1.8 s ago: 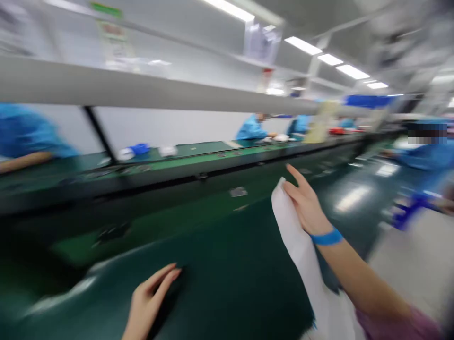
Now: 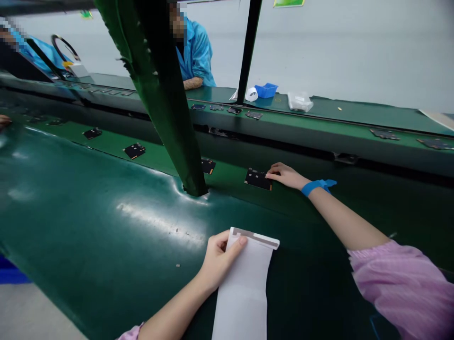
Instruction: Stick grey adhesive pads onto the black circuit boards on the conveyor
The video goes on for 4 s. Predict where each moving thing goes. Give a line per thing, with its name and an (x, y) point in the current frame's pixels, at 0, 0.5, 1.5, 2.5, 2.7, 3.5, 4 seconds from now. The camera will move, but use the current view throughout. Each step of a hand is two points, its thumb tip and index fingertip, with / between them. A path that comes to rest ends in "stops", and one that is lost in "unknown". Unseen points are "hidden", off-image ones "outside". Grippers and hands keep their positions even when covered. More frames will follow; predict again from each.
white backing sheet with grey adhesive pads: (243, 283) (245, 296) (242, 256) (250, 265) (250, 262) (251, 254) (250, 260)
black circuit board: (258, 178) (266, 184) (297, 185) (398, 229) stops
left hand: (246, 237)/(249, 245) (246, 239)/(242, 248) (238, 222)/(234, 236) (254, 210)/(254, 218) (253, 209)/(251, 221) (254, 209)/(244, 223) (255, 210)/(244, 223)
right hand: (264, 175)/(266, 179) (260, 193)/(254, 164) (286, 195)/(281, 176) (262, 203)/(264, 211) (261, 200)/(263, 209) (268, 177)/(268, 180) (274, 178)/(277, 169)

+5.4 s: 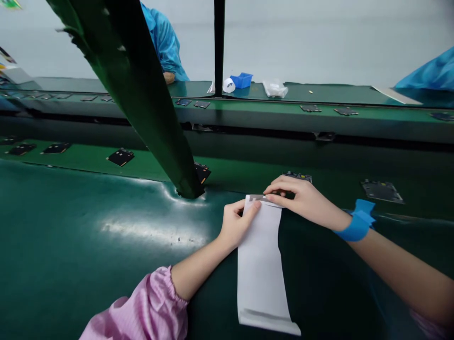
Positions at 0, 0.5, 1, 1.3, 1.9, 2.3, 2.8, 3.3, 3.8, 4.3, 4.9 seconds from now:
white backing sheet with grey adhesive pads: (262, 264) (258, 264) (251, 280) (225, 275) (221, 275) (220, 288) (220, 289) (220, 293) (216, 295) (226, 275) (228, 259)
black circuit board: (201, 173) (201, 173) (201, 173) (201, 173) (201, 173) (221, 179) (245, 183) (238, 192) stops
left hand: (259, 203)/(257, 215) (259, 202)/(258, 216) (249, 214)/(239, 232) (223, 222)/(213, 245) (228, 224)/(216, 245) (226, 225)/(216, 245) (224, 224)/(217, 244) (227, 226)/(226, 242) (223, 224)/(214, 247) (226, 226)/(229, 228) (228, 229)/(230, 230)
right hand: (266, 198)/(266, 200) (262, 194)/(264, 200) (249, 178)/(250, 181) (229, 172)/(231, 176) (238, 175)/(242, 176) (228, 186)/(226, 160) (257, 186)/(261, 156) (227, 217)/(231, 223) (230, 217)/(240, 223) (203, 161)/(203, 164) (205, 163)/(205, 165)

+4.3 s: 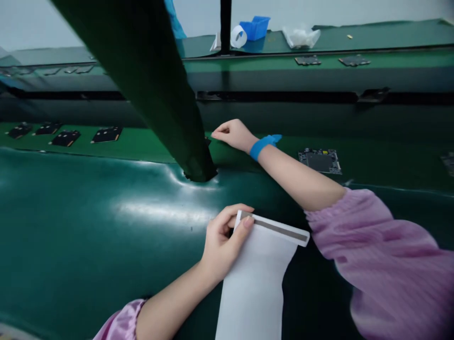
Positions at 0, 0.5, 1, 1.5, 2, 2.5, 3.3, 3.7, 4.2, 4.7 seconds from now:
white backing sheet with grey adhesive pads: (257, 278) (258, 259) (252, 271) (256, 251) (257, 260) (256, 266) (261, 274) (260, 295) (258, 277) (261, 254)
black circuit board: (107, 132) (107, 132) (107, 132) (152, 151) (236, 188) stops
left hand: (251, 217)/(252, 217) (254, 220)/(255, 221) (255, 218)/(257, 222) (256, 220)/(258, 218) (256, 219)/(255, 209) (257, 223)/(255, 210) (253, 215)/(257, 209) (253, 216)/(257, 211) (252, 217)/(260, 215) (252, 214)/(256, 224)
right hand: (212, 136)/(211, 140) (213, 139)/(214, 141) (220, 140)/(223, 126) unknown

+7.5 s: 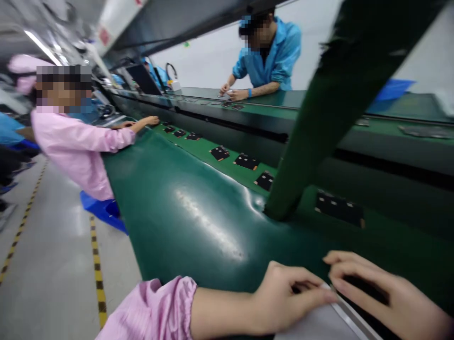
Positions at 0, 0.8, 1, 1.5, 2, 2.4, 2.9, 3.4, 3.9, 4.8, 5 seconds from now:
white backing sheet with grey adhesive pads: (323, 323) outside outside outside outside outside outside outside outside outside outside
black circuit board: (340, 208) (340, 208) (353, 213) (394, 228) outside outside hidden hidden hidden hidden hidden
black circuit board: (265, 180) (265, 180) (265, 180) (265, 180) (265, 180) (265, 180) (353, 220) (422, 241) outside stops
left hand: (343, 299)/(337, 295) (340, 294)/(334, 306) (338, 294)/(334, 306) (338, 295)/(336, 307) (334, 297)/(324, 299) (341, 301)/(325, 302) (342, 302)/(337, 312) (341, 300)/(335, 307) (338, 300)/(338, 304) (337, 293)/(338, 316) (334, 294)/(331, 316)
right hand: (331, 283)/(333, 290) (328, 229)/(330, 239) (309, 193)/(310, 199) (315, 199)/(317, 201) (402, 263)/(379, 212) outside (334, 226)/(337, 187) (417, 251)/(434, 199) (359, 313)/(339, 303) (357, 317)/(329, 302) (392, 296)/(378, 297)

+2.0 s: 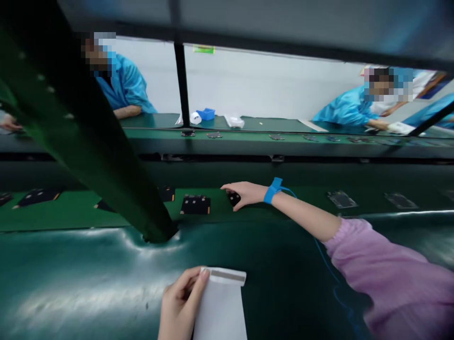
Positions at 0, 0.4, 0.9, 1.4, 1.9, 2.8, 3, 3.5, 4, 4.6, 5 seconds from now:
white backing sheet with grey adhesive pads: (221, 305) (225, 307) (218, 337) outside outside outside outside (233, 329) (234, 329) (224, 319) (227, 327)
black circuit board: (233, 197) (257, 194) (426, 243) stops
black circuit board: (196, 204) (196, 204) (209, 201) (227, 197) (250, 217) stops
black circuit board: (166, 194) (166, 194) (166, 194) (166, 194) (166, 194) (166, 194) (166, 194) (166, 194) (166, 194) (244, 208) (260, 211)
left hand: (207, 270)/(208, 276) (210, 270)/(210, 277) (209, 271)/(214, 278) (208, 270)/(212, 276) (206, 273)/(211, 273) (203, 269)/(212, 283) (203, 270)/(210, 286) (209, 272)/(213, 276) (210, 272)/(212, 276) (207, 270)/(205, 269) (208, 271)/(205, 267)
right hand: (235, 211)/(221, 188) (267, 201)/(261, 174) (205, 213)/(199, 184) (231, 203)/(228, 172) (208, 274)/(204, 276) (212, 275)/(204, 279) (219, 244)/(220, 248) (226, 187)/(229, 188) (230, 192)/(225, 178) (259, 207)/(231, 195) (268, 204)/(242, 201)

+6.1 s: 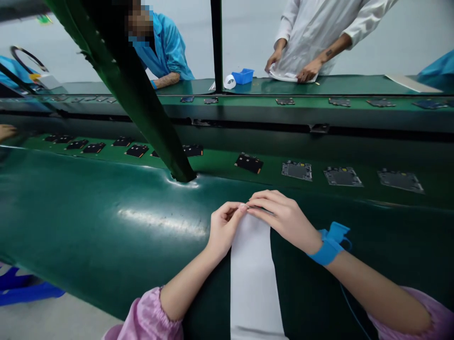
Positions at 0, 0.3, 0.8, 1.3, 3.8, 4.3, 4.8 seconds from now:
white backing sheet with grey adhesive pads: (254, 274) (254, 274) (258, 270) (250, 263) (269, 290) (266, 278) (269, 279)
black circuit board: (249, 163) (249, 163) (249, 163) (249, 163) (249, 163) (324, 168) (351, 174)
left hand: (246, 206)/(247, 209) (245, 206)/(247, 209) (244, 204)/(246, 209) (242, 204)/(243, 209) (264, 219)/(254, 210) (258, 211)/(251, 209) (264, 215)/(251, 207)
right hand: (253, 206)/(244, 210) (253, 208)/(245, 211) (251, 208)/(244, 209) (248, 205)/(250, 213) (407, 250)/(405, 233) (311, 172)/(324, 172) (348, 173)/(336, 173)

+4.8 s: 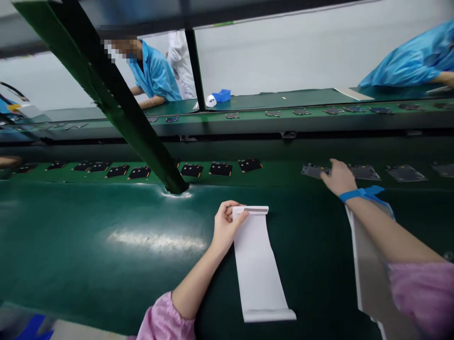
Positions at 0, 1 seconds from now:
white backing sheet with grey adhesive pads: (258, 264) (264, 295)
black circuit board: (314, 171) (325, 181)
left hand: (248, 212)/(238, 208) (261, 231)/(257, 223)
right hand: (311, 170)/(305, 171) (275, 227)/(264, 224)

